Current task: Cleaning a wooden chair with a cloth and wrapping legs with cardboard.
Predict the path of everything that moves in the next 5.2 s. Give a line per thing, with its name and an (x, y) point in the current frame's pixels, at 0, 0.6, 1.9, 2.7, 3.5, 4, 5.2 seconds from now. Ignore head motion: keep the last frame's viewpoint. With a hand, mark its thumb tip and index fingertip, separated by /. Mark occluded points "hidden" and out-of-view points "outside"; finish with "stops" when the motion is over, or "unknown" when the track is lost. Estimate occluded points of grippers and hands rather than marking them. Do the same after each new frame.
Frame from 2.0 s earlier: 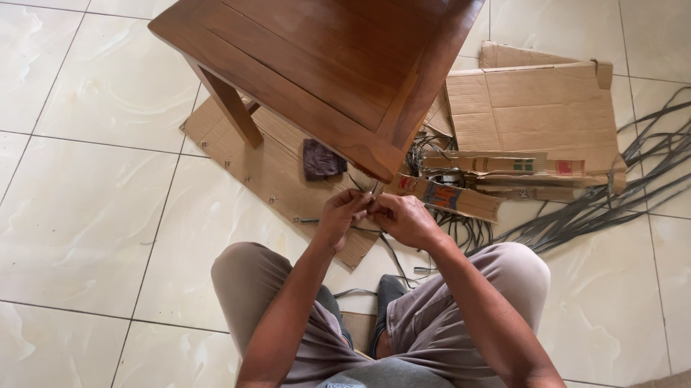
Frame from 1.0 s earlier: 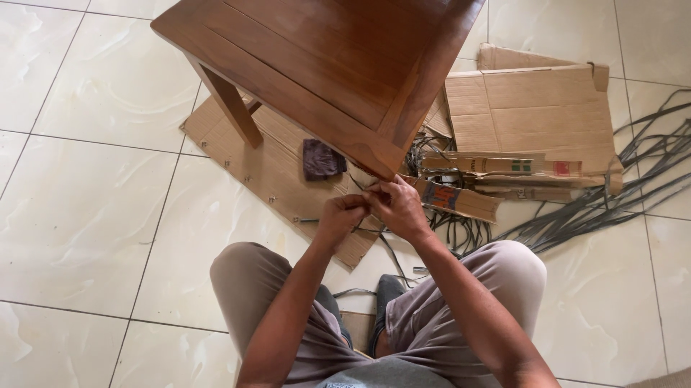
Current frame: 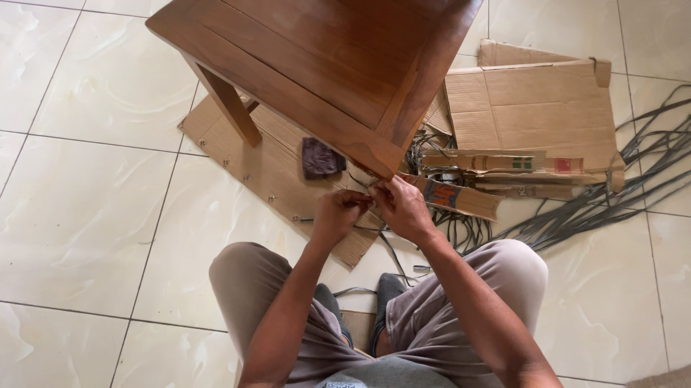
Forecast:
left hand: (361, 211)/(369, 201) (359, 205)/(363, 201) (359, 188)/(357, 193) (363, 205)/(361, 192) (360, 202)/(359, 200) (353, 193)/(350, 195) (353, 199)/(362, 190)
right hand: (369, 194)/(377, 191) (370, 199)/(368, 196) (368, 197)/(369, 191) (371, 199)/(369, 195) (376, 197)/(385, 193) (387, 186)/(396, 185) (389, 198)/(391, 195)

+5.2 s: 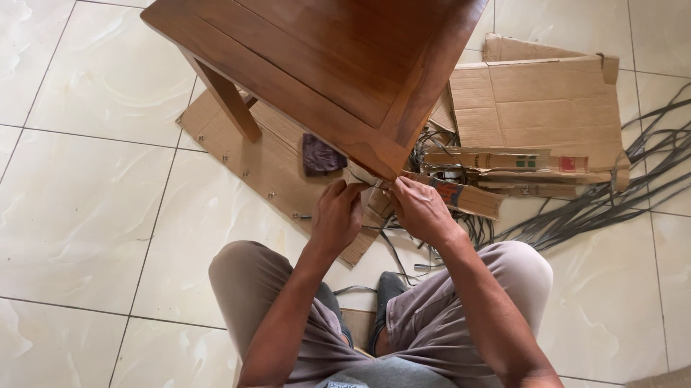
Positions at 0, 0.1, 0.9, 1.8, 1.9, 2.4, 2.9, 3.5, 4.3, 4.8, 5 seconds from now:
right hand: (394, 196)/(396, 193) (392, 193)/(395, 190) (377, 193)/(375, 187) (371, 193)/(370, 190) (372, 193)/(371, 190) (377, 192)/(377, 187) (378, 187)/(376, 185) (375, 192)/(376, 186) (373, 194)/(374, 185) (373, 195)/(369, 187) (373, 196)/(369, 187)

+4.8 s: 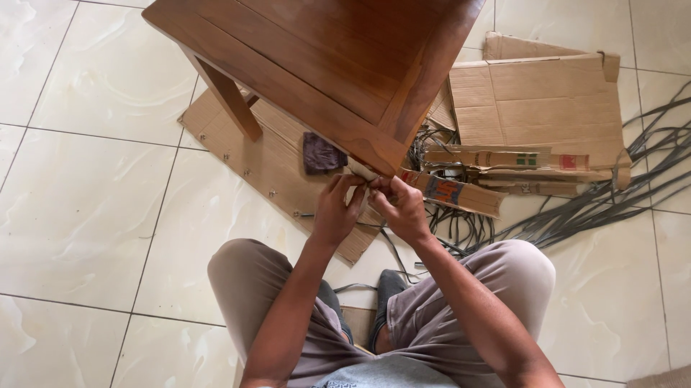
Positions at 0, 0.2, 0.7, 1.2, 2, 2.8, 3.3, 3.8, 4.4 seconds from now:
thin dark tying strap: (368, 182) (368, 182) (368, 182) (370, 181) (374, 182) (373, 184) (369, 178) (368, 166) (368, 166)
left hand: (362, 187)/(364, 184) (363, 189)/(367, 184) (363, 189)/(367, 185) (361, 185)/(365, 181) (363, 182)/(366, 182) (377, 182)/(360, 178) (382, 185)/(362, 189) (391, 219)/(385, 215) (386, 244)/(381, 235)
right hand: (374, 195)/(369, 186) (374, 195)/(369, 186) (374, 193)/(370, 185) (380, 192)/(379, 187) (386, 194)/(389, 191) (387, 202)/(389, 196) (417, 197)/(416, 191) (420, 223)/(419, 219) (420, 233)/(415, 234)

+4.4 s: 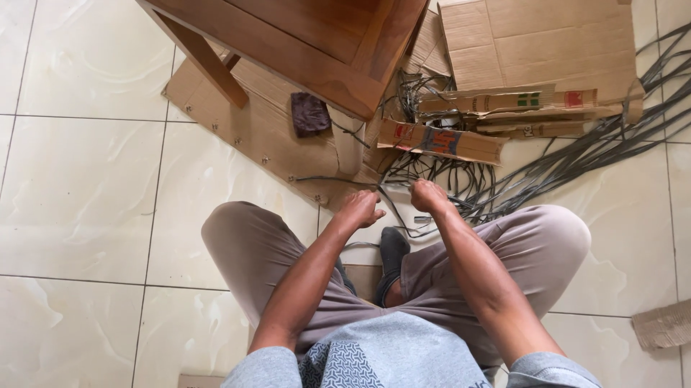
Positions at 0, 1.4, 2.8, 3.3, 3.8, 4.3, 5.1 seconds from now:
thin dark tying strap: (395, 188) (371, 157) (366, 155) (373, 148) (349, 120) (339, 129) (334, 148)
left hand: (382, 212)/(377, 203) (344, 153)/(348, 156) (347, 147)/(349, 147) (333, 142)/(333, 145) (326, 114)/(323, 106) (329, 128)/(331, 120) (332, 161)/(334, 158)
right hand: (418, 197)/(413, 198) (400, 157)/(397, 171) (386, 156)/(381, 162) (411, 147)/(416, 148) (404, 102)/(407, 103) (371, 119)/(368, 104) (367, 141)/(367, 141)

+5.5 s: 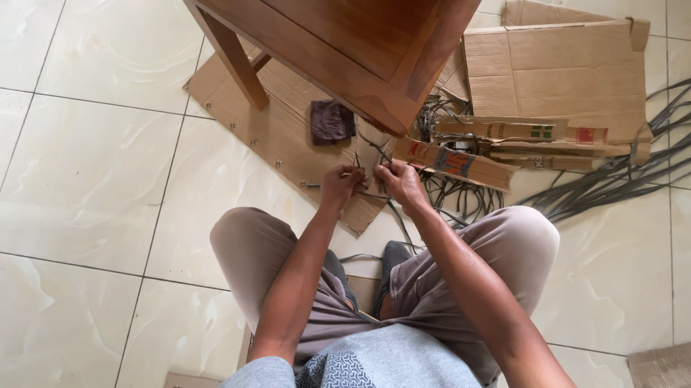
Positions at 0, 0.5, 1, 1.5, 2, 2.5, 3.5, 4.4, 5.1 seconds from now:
left hand: (363, 170)/(360, 171) (367, 169)/(365, 175) (366, 164)/(361, 169) (366, 169)/(363, 175) (358, 169)/(357, 175) (366, 173)/(365, 175) (375, 189)/(368, 178) (361, 180)/(363, 180) (363, 168)/(358, 171)

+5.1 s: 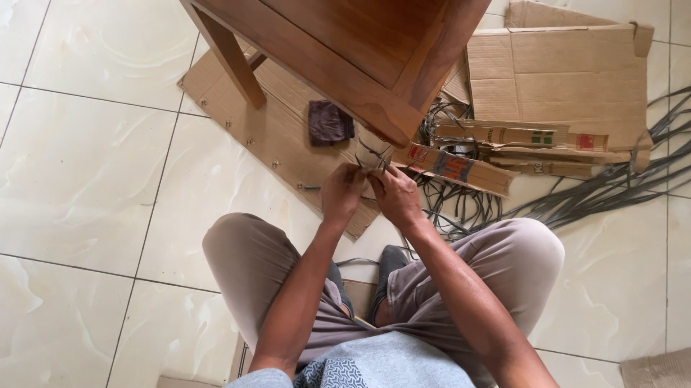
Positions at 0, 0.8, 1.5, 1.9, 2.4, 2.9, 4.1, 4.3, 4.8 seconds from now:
left hand: (365, 172)/(360, 175) (363, 171)/(364, 173) (365, 182)/(368, 176) (363, 187)/(363, 185) (365, 173)/(362, 177) (363, 168)/(364, 170) (362, 173)/(363, 173) (358, 170)/(360, 171) (357, 168)/(357, 170)
right hand: (368, 177)/(370, 176) (372, 175)/(371, 170) (371, 176)/(373, 175) (371, 173)/(372, 173) (370, 177)/(369, 172) (372, 177)/(373, 173) (377, 176)/(378, 165) (385, 171)/(387, 161) (386, 173)/(383, 163)

